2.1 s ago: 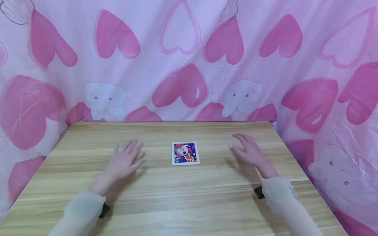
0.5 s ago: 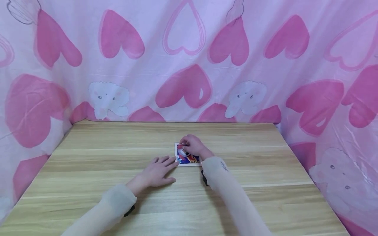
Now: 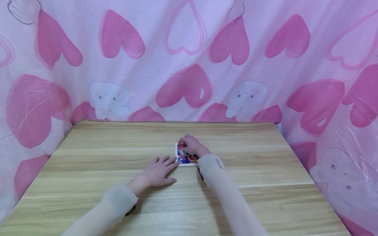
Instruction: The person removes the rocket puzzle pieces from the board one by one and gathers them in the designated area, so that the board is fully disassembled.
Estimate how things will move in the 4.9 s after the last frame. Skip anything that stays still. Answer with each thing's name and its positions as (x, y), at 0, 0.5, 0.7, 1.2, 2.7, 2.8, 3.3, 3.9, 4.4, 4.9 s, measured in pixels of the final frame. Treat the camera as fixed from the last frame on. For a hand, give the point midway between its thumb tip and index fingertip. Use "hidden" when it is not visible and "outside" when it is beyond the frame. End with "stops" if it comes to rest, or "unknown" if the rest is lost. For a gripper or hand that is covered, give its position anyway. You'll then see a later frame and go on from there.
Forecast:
red and pink corner puzzle piece: (181, 147) (181, 147) (181, 147) (181, 148) (194, 143) (196, 144) (208, 148) (210, 149) (210, 149) hidden
right hand: (180, 148) (181, 149) (181, 148) (181, 149) (195, 143) (196, 145) (208, 147) (211, 148) (212, 148) (204, 145)

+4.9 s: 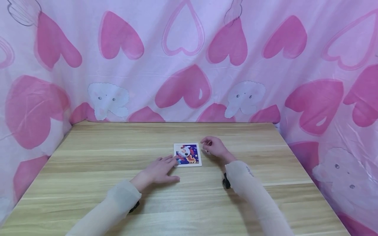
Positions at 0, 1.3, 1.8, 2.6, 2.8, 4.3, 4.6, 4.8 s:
right hand: (203, 146) (185, 150) (185, 150) (185, 151) (185, 151) (186, 149) stops

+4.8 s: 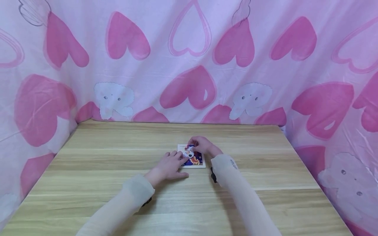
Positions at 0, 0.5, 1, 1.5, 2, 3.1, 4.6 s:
white and blue edge puzzle piece: (191, 148) (197, 147) (212, 150) (226, 152) (227, 152) hidden (230, 152)
right hand: (190, 148) (198, 145) (214, 149) (227, 149) (228, 150) (213, 147) (196, 150)

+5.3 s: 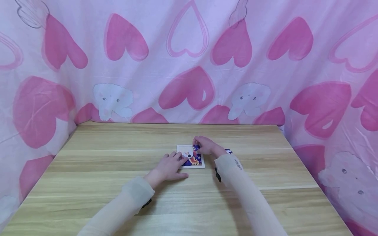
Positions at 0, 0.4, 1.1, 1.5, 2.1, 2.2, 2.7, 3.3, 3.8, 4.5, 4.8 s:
dark blue corner puzzle piece: (197, 148) (197, 148) (197, 148) (200, 147) (215, 147) (219, 148) (231, 150) (243, 150) stops
right hand: (196, 150) (196, 150) (199, 147) (201, 145) (218, 146) (221, 146) (234, 148) (244, 148) (245, 149) (233, 144) (211, 147)

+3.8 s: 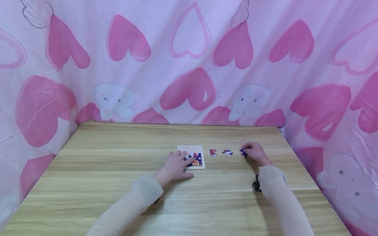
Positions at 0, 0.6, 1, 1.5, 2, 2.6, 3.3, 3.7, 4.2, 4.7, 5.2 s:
blue, white and pink edge puzzle piece: hidden hidden (183, 156) (183, 156) (183, 156) (184, 156) (184, 155) (185, 153) (187, 152) (197, 151) (208, 159)
left hand: (196, 169) (195, 168) (189, 168) (187, 168) (187, 169) (186, 171) (186, 171) (186, 171) (190, 168) stops
right hand: (246, 151) (234, 145) (211, 148) (190, 153) (187, 155) (187, 157) (187, 155) (188, 153) (190, 152) (200, 152) (210, 158)

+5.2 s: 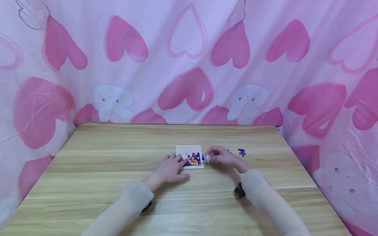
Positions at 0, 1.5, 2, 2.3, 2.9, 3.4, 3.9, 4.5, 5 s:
blue, white and pink edge puzzle piece: (206, 158) (215, 164) stops
right hand: (209, 158) (217, 163) (217, 161) (207, 155) (190, 155) (190, 156) (191, 155) (192, 153) (194, 151)

